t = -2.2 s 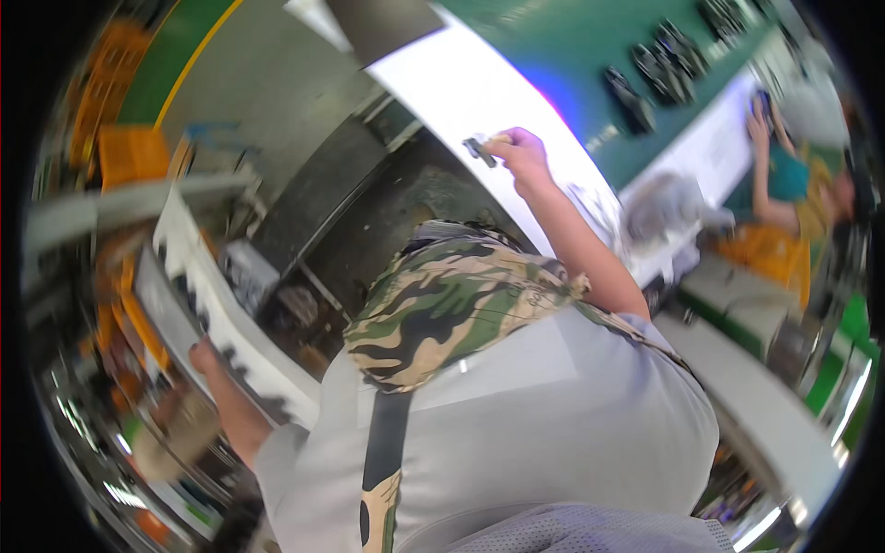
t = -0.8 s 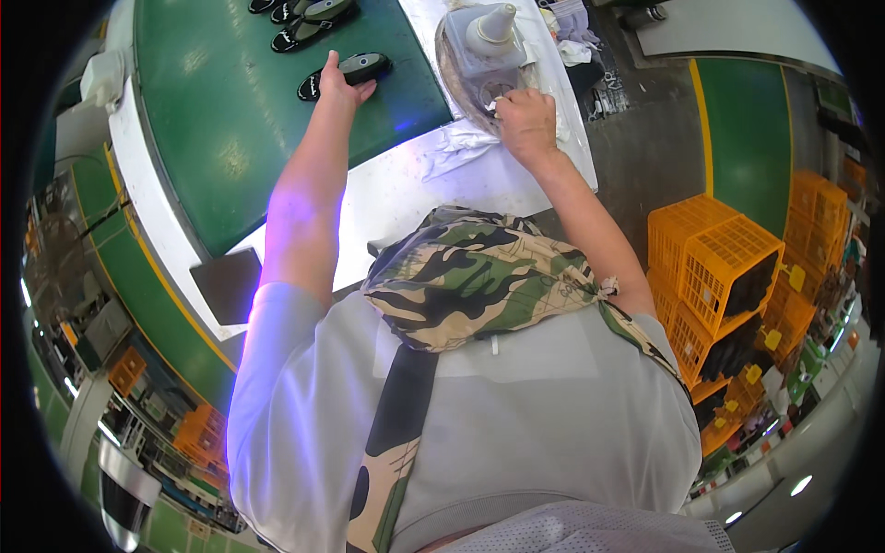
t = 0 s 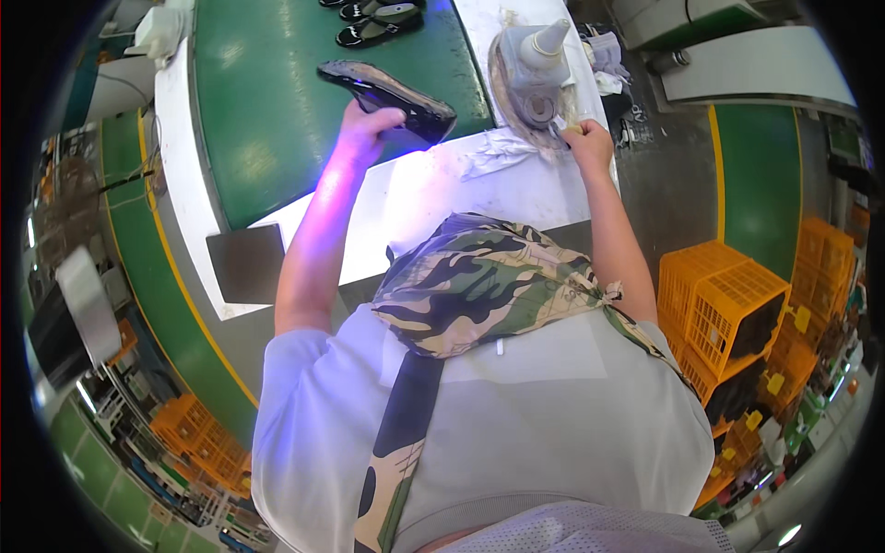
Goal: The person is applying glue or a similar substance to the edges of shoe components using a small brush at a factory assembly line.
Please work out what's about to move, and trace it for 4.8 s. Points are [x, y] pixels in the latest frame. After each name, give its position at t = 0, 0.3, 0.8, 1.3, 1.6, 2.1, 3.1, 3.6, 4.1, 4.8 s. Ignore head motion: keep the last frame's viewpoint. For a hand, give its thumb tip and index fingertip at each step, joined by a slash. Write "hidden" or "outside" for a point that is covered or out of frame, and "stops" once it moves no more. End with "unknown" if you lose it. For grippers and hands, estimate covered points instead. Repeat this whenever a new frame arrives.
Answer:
small wooden-handled glue brush: [567, 129] [508, 98] [410, 149] [401, 179] [364, 201] [344, 311] [348, 379] [351, 394] [396, 240] [545, 156]
glossy black shoe on green last: [389, 100] [379, 189] [390, 265] [401, 233] [401, 267] [357, 351] [354, 452] [381, 508] hidden hidden
left hand: [395, 111]/[394, 86] [387, 159]/[367, 130] [376, 209]/[362, 198] [404, 237]/[379, 208] [424, 282]/[389, 240] [362, 341]/[351, 312] [359, 428]/[339, 435] [379, 496]/[371, 496] [439, 509]/[440, 511] [376, 54]/[386, 81]
right hand: [562, 131]/[571, 132] [513, 101]/[521, 94] [420, 156]/[427, 137] [413, 187]/[416, 163] [376, 203]/[380, 183] [351, 308]/[346, 296] [346, 382]/[340, 374] [352, 395]/[345, 386] [388, 242]/[390, 232] [546, 156]/[553, 155]

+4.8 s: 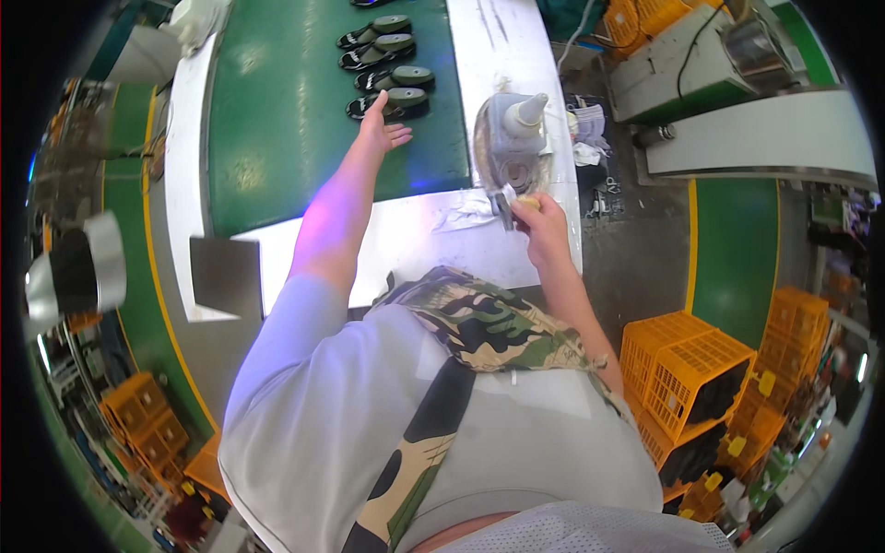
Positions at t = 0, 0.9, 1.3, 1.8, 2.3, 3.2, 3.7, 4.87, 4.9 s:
small wooden-handled glue brush: [510, 206] [498, 198] [532, 231] [536, 231] [515, 223] [414, 150] [347, 178] [289, 314] [289, 320]
glossy black shoe on green last: [390, 104] [390, 104] [390, 104] [366, 80] [361, 121] [301, 224] [325, 321] [312, 359] [310, 365]
left hand: [384, 94]/[387, 121] [369, 125]/[373, 132] [367, 110]/[360, 107] [352, 86]/[369, 69] [335, 134]/[346, 114] [345, 209]/[325, 179] [332, 254]/[309, 239] [341, 353]/[324, 323] [337, 357]/[321, 327]
right hand: [511, 205]/[518, 206] [503, 198]/[511, 197] [538, 227]/[544, 227] [543, 227]/[549, 230] [523, 219]/[529, 221] [416, 153]/[427, 140] [349, 185]/[354, 169] [292, 310]/[290, 297] [293, 317]/[290, 305]

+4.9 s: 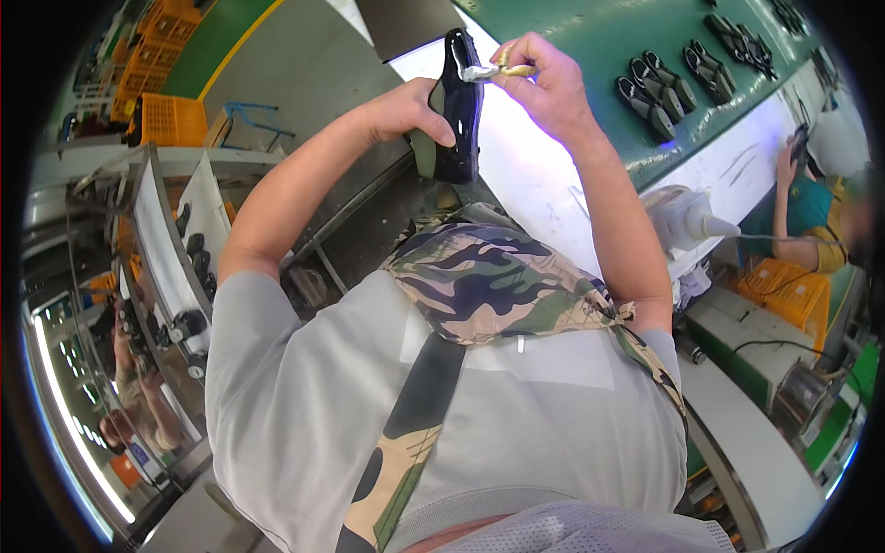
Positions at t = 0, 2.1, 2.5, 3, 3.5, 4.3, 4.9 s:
small wooden-handled glue brush: [495, 72] [529, 117] [600, 157] [625, 289] [656, 220] [608, 100] [624, 79]
glossy black shoe on green last: [455, 109] [147, 334] hidden hidden hidden hidden hidden
glossy black shoe on green last: [644, 109] [644, 109] [644, 109] [609, 109] [618, 62] [537, 115] [547, 130]
left hand: [449, 141]/[466, 112] [130, 331]/[125, 332] [404, 56]/[403, 62] [643, 110]/[626, 116] [610, 63]/[628, 63] [557, 101]/[580, 80] [523, 166]/[554, 128]
right hand: [501, 74]/[517, 68] [534, 109]/[536, 107] [609, 154]/[613, 159] [632, 290]/[632, 295] [659, 220]/[662, 225] [609, 101]/[619, 98] [621, 86]/[635, 83]

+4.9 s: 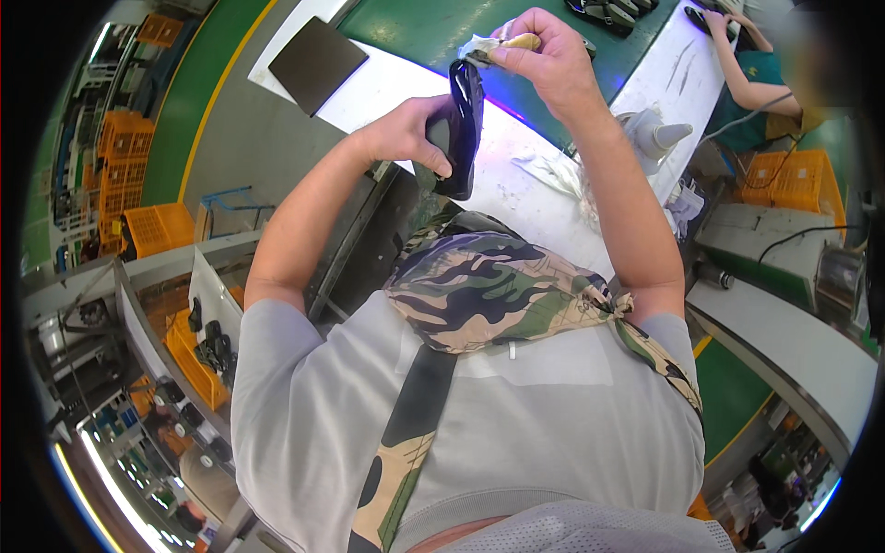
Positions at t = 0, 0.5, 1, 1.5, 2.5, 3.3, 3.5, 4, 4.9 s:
small wooden-handled glue brush: [495, 48] [448, 94] [422, 107] [388, 120] [466, 101] [576, 167] [600, 236] [604, 195] [476, 19]
glossy black shoe on green last: [460, 127] [423, 133] [363, 130] [312, 154] [144, 370] hidden hidden hidden hidden
glossy black shoe on green last: [546, 55] [546, 55] [546, 55] [546, 55] [546, 55] [546, 55] [524, 71] [505, 9] [388, 51]
left hand: [445, 172]/[464, 123] [417, 137]/[434, 118] [338, 128]/[350, 112] [314, 158]/[297, 135] [138, 378]/[135, 380] [501, 65]/[489, 90] [551, 59]/[540, 75] [500, 30]/[519, 21] [424, 56]/[422, 16]
right hand: [495, 56]/[509, 46] [452, 100]/[465, 89] [424, 114]/[436, 102] [384, 120]/[393, 108] [467, 91]/[473, 88] [582, 163]/[587, 168] [610, 234]/[614, 238] [612, 189]/[616, 197] [478, 20]/[496, 18]

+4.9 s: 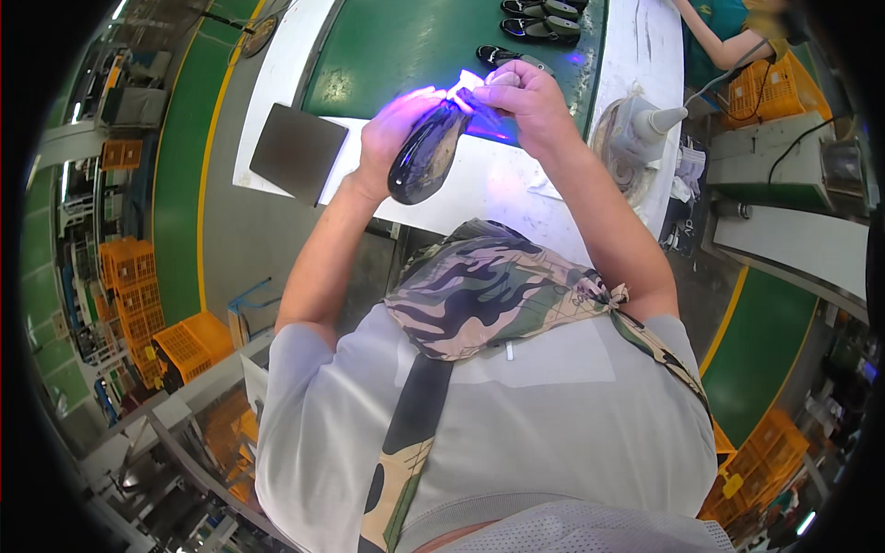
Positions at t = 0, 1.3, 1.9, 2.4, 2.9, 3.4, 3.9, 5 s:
small wooden-handled glue brush: [477, 90] [483, 163] [479, 153] [393, 190] [305, 251] [419, 199] [574, 181] [631, 171]
glossy black shoe on green last: [429, 149] [463, 202] [396, 256] [268, 350] [186, 447] hidden hidden hidden
left hand: [443, 134]/[433, 101] [446, 187]/[454, 155] [407, 206]/[389, 179] [356, 247]/[325, 237] [211, 354]/[186, 351] [123, 430]/[126, 433] [111, 336]/[100, 339] [518, 83]/[498, 103]
right hand: [480, 91]/[492, 84] [488, 166]/[500, 151] [476, 157]/[487, 147] [389, 188]/[397, 176] [298, 248]/[303, 235] [418, 192]/[423, 180] [578, 172]/[585, 175] [636, 176]/[638, 177]

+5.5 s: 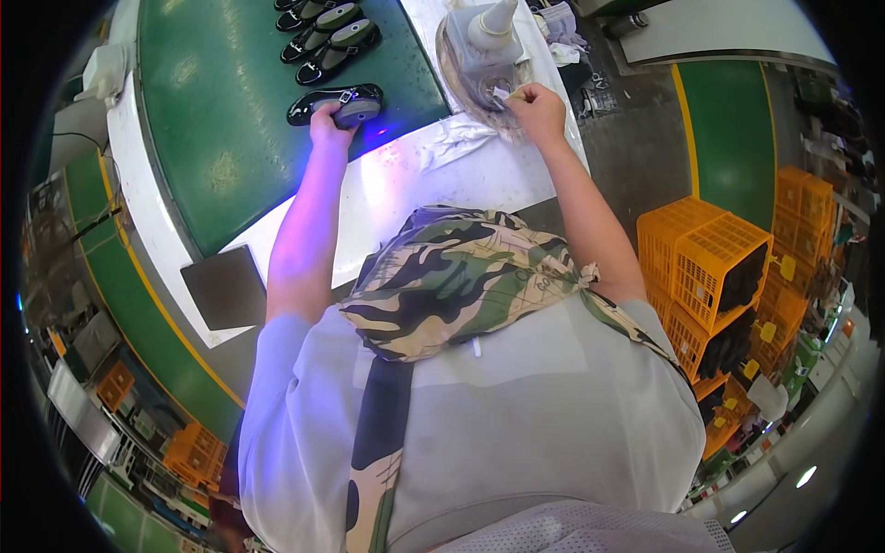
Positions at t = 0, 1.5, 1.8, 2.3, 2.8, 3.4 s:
small wooden-handled glue brush: [506, 97] [354, 124] [358, 168] [343, 156] [345, 212] [359, 334]
glossy black shoe on green last: [336, 105] [370, 297] [364, 270] [374, 239] [397, 299] [360, 378]
left hand: [335, 104]/[335, 102] [348, 221]/[325, 226] [338, 216]/[314, 209] [393, 251]/[351, 210] [407, 287]/[374, 239] [349, 355]/[345, 333]
right hand: [511, 103]/[515, 100] [359, 127]/[364, 104] [367, 172]/[364, 148] [351, 162]/[354, 139] [353, 214]/[352, 197] [367, 332]/[358, 321]

